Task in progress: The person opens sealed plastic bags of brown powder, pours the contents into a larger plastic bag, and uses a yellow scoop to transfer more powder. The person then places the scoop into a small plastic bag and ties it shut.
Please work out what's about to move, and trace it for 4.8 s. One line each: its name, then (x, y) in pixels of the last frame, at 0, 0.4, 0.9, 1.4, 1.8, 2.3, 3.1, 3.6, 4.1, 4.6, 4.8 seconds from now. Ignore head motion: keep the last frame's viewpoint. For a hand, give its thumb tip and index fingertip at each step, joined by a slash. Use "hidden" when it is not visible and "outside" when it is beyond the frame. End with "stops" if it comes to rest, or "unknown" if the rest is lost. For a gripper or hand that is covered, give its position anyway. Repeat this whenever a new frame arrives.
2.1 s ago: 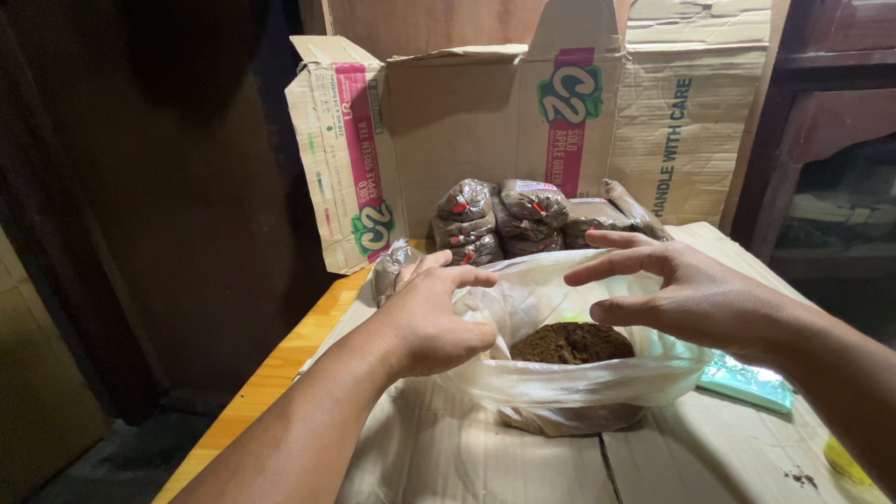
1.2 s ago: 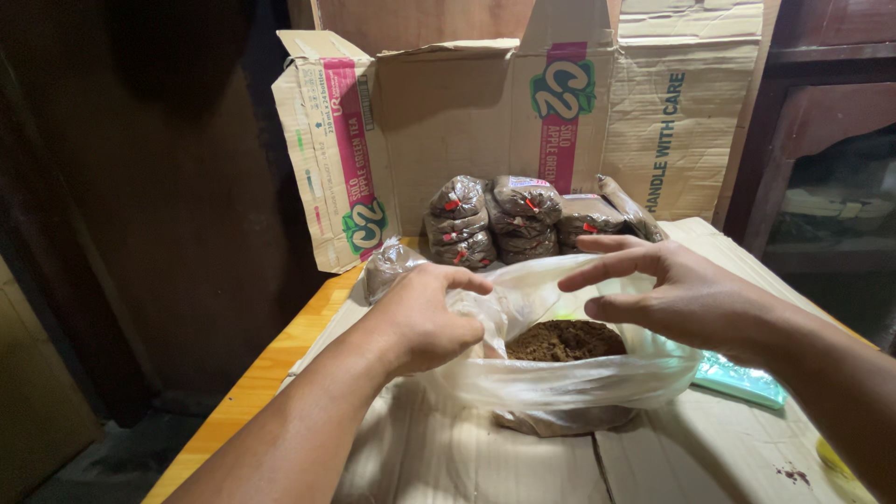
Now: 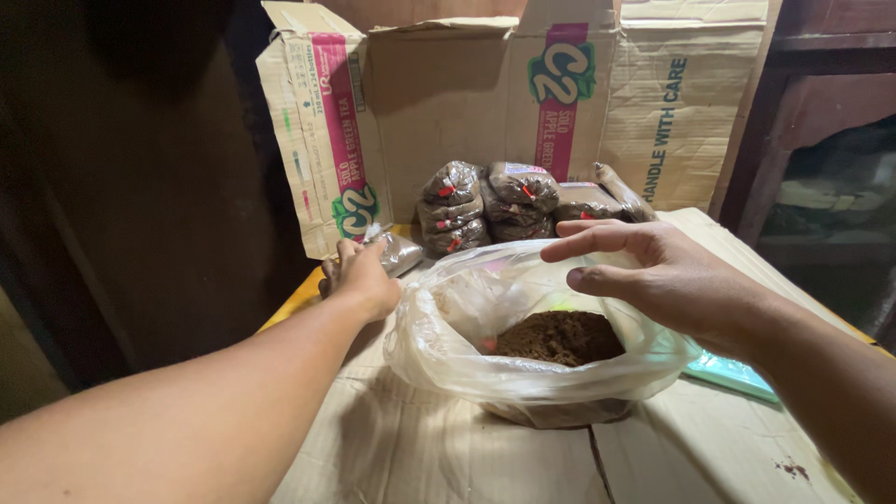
small clear powder packet with RC label: (389, 258) (392, 257) (393, 258) (372, 256) (432, 243) (478, 297) (509, 386) (533, 395) (535, 362) stops
left hand: (393, 288)/(381, 241) (389, 272)/(382, 265) (406, 290)/(389, 283) (372, 284)/(364, 279) (375, 257)/(396, 248) (417, 300)/(491, 327) (524, 328)/(544, 325) (538, 317)/(570, 329) (531, 276)/(549, 288) (516, 272)/(458, 239) (502, 282)/(485, 264)
right hand: (570, 281)/(546, 261) (567, 283)/(546, 268) (575, 273)/(544, 257) (595, 249)/(564, 237) (564, 263)/(534, 271) (583, 249)/(529, 242) (552, 264)/(534, 276) (539, 272)/(537, 268) (556, 281)/(541, 296) (549, 286)/(527, 287) (544, 291)/(520, 287)

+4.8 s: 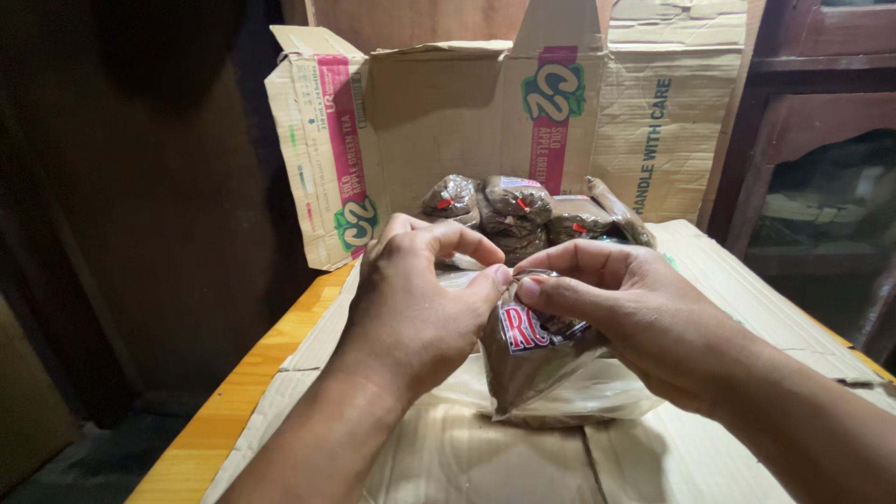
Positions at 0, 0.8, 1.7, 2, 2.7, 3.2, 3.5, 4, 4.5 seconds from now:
small clear powder packet with RC label: (535, 344) (517, 351) (528, 347) (529, 351) (534, 354) (532, 353) (538, 351) (549, 358) (543, 332)
left hand: (500, 277)/(485, 262) (493, 293)/(474, 296) (495, 279)/(481, 311) (505, 284)/(494, 302) (508, 292)/(491, 307) (513, 283)/(491, 309) (504, 296)/(491, 302) (517, 305)/(503, 317) (516, 265)/(515, 282)
right hand: (538, 284)/(517, 283) (513, 299)/(494, 282) (539, 274)/(515, 267) (526, 283)/(511, 272) (525, 279)/(513, 267) (534, 279)/(522, 271) (533, 276)/(521, 267) (552, 289)/(541, 277) (558, 265)/(550, 251)

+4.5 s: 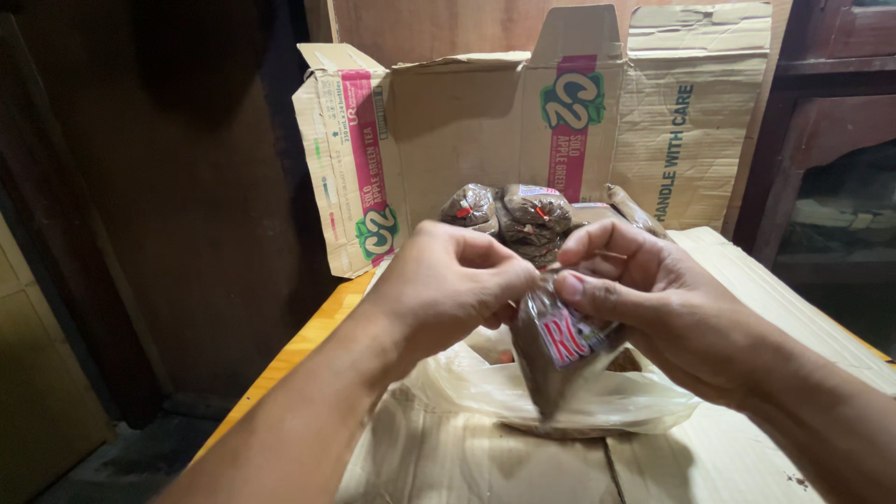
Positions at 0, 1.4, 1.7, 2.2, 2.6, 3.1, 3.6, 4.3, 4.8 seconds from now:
small clear powder packet with RC label: (560, 344) (562, 334) (538, 330) (525, 318) (528, 321) (510, 330) (506, 315) (481, 318) (490, 318)
scissors with yellow-green handles: hidden hidden hidden hidden hidden hidden (580, 226) (531, 279) (537, 281)
left hand: (533, 278)/(532, 294) (545, 268)/(572, 283) (528, 286)/(530, 301) (522, 271)/(520, 291) (533, 274)/(535, 290) (512, 277)/(506, 294) (498, 271)/(520, 299) (462, 262)/(488, 288) (471, 265)/(498, 296)
right hand: (574, 278)/(565, 264) (567, 210)/(549, 231) (631, 302)/(620, 301) (583, 313)/(592, 314) (589, 327)/(593, 324) (581, 301)/(579, 305) (636, 209)/(599, 244) (591, 258)/(540, 285) (591, 277)/(534, 299)

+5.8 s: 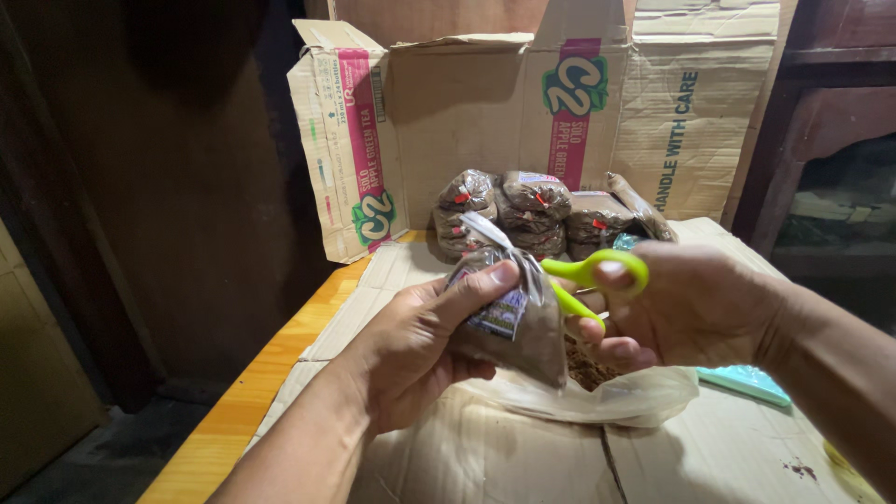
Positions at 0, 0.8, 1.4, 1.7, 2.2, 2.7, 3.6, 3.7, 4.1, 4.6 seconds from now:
large white plastic bag of brown powder: (585, 385) (585, 385) (585, 385) (585, 385) (581, 372) (583, 372) (583, 363) (583, 363) (590, 356) (583, 340)
small clear powder packet with RC label: (507, 318) (501, 314) (475, 302) (473, 302) (476, 303) (478, 305) (486, 301) (484, 301) (495, 293) (491, 294)
scissors with yellow-green handles: (552, 272) (590, 212) hidden hidden hidden hidden (636, 317) stops
left hand: (506, 266)/(529, 292) (493, 272)/(515, 288) (461, 261)/(490, 287) (461, 262)/(488, 286) (461, 260)/(492, 279) (461, 257)/(494, 282) (467, 257)/(498, 281) (468, 259)/(498, 282) (474, 249)/(509, 275) (478, 249)/(505, 279)
right hand: (611, 262)/(564, 297) (650, 213)/(593, 241) (632, 293)/(626, 282) (645, 305)/(636, 293) (495, 319)/(476, 299) (500, 340)/(516, 322) (531, 328)/(532, 323) (532, 309)/(531, 314) (577, 232)/(584, 238) (618, 244)/(612, 198)

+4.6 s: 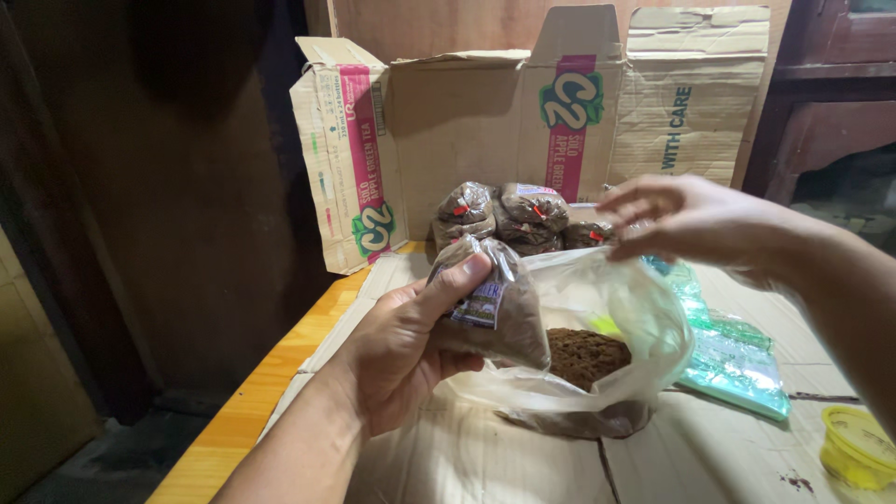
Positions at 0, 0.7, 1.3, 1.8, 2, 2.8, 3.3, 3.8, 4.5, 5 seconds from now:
large white plastic bag of brown powder: (578, 350) (569, 375) (569, 375) (569, 375) (569, 375) (570, 359) (561, 365) stops
small clear powder packet with RC label: (487, 305) (561, 315) (547, 302) (548, 297) (548, 303) (535, 299) (544, 304) (536, 283) (544, 263) (542, 247)
left hand: (474, 261)/(501, 291) (566, 278)/(575, 290) (532, 283)/(537, 281) (508, 247)/(517, 258) (508, 250)/(515, 260) (452, 291)/(464, 302) (486, 281)/(474, 270) (478, 245)/(475, 249) (519, 283)/(508, 279) (526, 277)/(510, 285)
right hand: (611, 256)/(606, 211) (576, 290)/(566, 316) (560, 296)/(563, 287) (562, 258)/(567, 268) (559, 273)/(557, 275) (561, 275)/(578, 292) (578, 281)/(591, 298) (568, 240)/(575, 257) (562, 264)/(574, 278) (553, 253)/(562, 267)

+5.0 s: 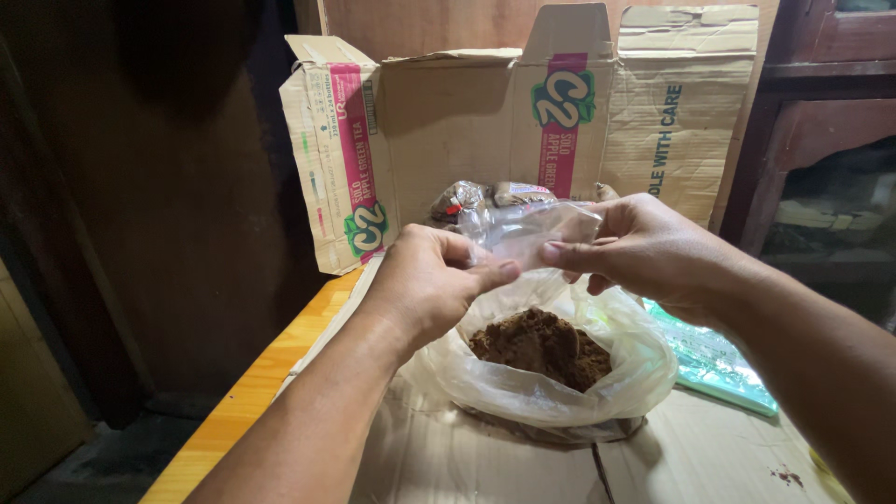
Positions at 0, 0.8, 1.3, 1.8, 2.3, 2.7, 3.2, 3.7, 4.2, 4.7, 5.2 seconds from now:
small clear powder packet with RC label: (526, 245) (521, 248) (514, 280) (497, 290) (474, 270) (377, 261) (369, 298) (369, 298) hidden hidden hidden
small powder packet with red tie: hidden hidden hidden hidden hidden hidden (476, 284) (472, 283) (476, 263) (472, 266) (463, 260)
left hand: (513, 275)/(497, 283) (521, 273)/(502, 282) (508, 265)/(490, 291) (493, 274)/(496, 278) (470, 260)/(472, 262) (386, 268)/(375, 280) (470, 335)/(467, 312) (487, 331)/(482, 313) (456, 240)/(456, 252) (460, 226)/(460, 231) (463, 211)/(466, 225)
right hand: (539, 251)/(549, 265) (533, 243)/(548, 277) (523, 241)/(524, 261) (498, 250)/(504, 262) (509, 228)/(496, 251) (521, 242)/(517, 242) (533, 308)/(520, 314) (524, 259)/(506, 248) (501, 249)/(494, 249) (475, 230)/(485, 234) (469, 194)/(467, 211)

